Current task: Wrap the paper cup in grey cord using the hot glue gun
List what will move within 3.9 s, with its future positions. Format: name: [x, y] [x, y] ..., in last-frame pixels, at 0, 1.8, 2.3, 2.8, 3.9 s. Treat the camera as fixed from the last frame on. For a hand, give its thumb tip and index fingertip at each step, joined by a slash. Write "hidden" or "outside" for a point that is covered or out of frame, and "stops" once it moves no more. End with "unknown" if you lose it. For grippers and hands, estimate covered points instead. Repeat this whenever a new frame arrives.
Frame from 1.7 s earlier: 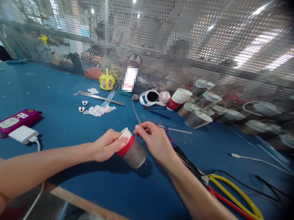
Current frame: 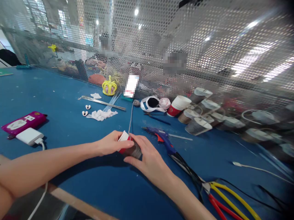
blue hot glue gun: [161, 136] [171, 148] [165, 154] [159, 161] [160, 162]
left hand: [134, 143]/[130, 147] [126, 133]/[125, 143] [128, 134]/[128, 144] stops
right hand: [126, 158]/[127, 135] [159, 153]/[157, 157] unknown

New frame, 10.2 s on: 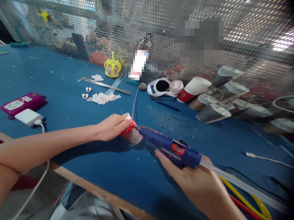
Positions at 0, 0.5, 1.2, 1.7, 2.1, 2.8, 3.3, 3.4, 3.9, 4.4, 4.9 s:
red paper cup wrapped in grey cord: [131, 131] [131, 129] [130, 128] [131, 132] [131, 131] [131, 131] [132, 132] [132, 132] [132, 132] [133, 133] [136, 140]
blue hot glue gun: hidden [162, 155] [160, 156] [171, 142] [169, 140] [183, 124] [168, 116] [168, 116] [173, 122] stops
grey cord: [135, 102] [135, 102] [135, 102] [135, 102] [135, 102] [135, 102] [135, 102] [135, 102] [138, 102] [153, 101] [148, 107]
left hand: [132, 120]/[129, 132] [131, 119]/[130, 130] [132, 119]/[130, 130] [132, 119]/[129, 131] [131, 119]/[126, 133] [130, 120]/[122, 131] [131, 124]/[123, 134] [131, 124]/[122, 134] [131, 124]/[122, 133] [131, 120]/[131, 130] [133, 128]/[131, 139]

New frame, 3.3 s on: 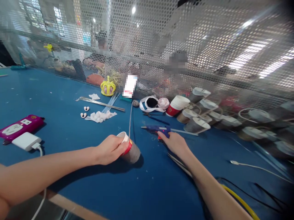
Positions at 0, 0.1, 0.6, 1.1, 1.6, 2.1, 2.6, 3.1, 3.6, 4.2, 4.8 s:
red paper cup wrapped in grey cord: [130, 150] [129, 149] [129, 149] [130, 150] [133, 158] [135, 159] [134, 159] [134, 160] [134, 159] [133, 158] [135, 150]
blue hot glue gun: [159, 131] [159, 131] [164, 137] stops
grey cord: [130, 119] [130, 119] [132, 120] [145, 119] [141, 124] [136, 126] [135, 125] [133, 125] [134, 124] stops
left hand: [128, 141]/[121, 152] [128, 142]/[120, 152] [128, 141]/[120, 151] [128, 138]/[128, 147] [131, 146]/[129, 157] [130, 148]/[123, 160] [129, 151]/[120, 161] [130, 150]/[124, 159] [130, 163]/[129, 159] [128, 166]/[125, 162] [133, 147]/[130, 152]
right hand: [158, 132]/[166, 139] [159, 132]/[168, 139] [131, 127]/[131, 131] [148, 125]/[148, 130] [144, 129]/[143, 133] [138, 133]/[138, 138] [135, 136]/[134, 142] [133, 138]/[133, 144] [133, 138]/[134, 143] [133, 137]/[133, 143] [133, 158]/[132, 140]

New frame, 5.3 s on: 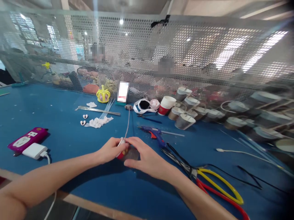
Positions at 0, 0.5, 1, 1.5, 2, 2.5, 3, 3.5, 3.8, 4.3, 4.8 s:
red paper cup wrapped in grey cord: [128, 152] [127, 147] [124, 146] stops
blue hot glue gun: [155, 134] [155, 133] [159, 124] [152, 148] [151, 153] [149, 156] [148, 157] [150, 156] [152, 151] [153, 150] [153, 148]
left hand: [130, 144]/[125, 152] [129, 139]/[127, 147] [125, 138]/[125, 145] [122, 137]/[123, 146] stops
right hand: [125, 161]/[123, 141] [155, 137]/[156, 135] [155, 130]/[156, 132] [144, 154]/[152, 161] [145, 154]/[146, 160] [144, 159]/[146, 162] [144, 161]/[145, 162] [146, 157]/[144, 161] [148, 154]/[147, 157] unknown

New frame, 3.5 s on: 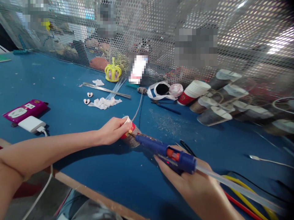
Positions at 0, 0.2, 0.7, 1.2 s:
blue hot glue gun: [167, 153] [172, 149] [173, 147] [174, 145]

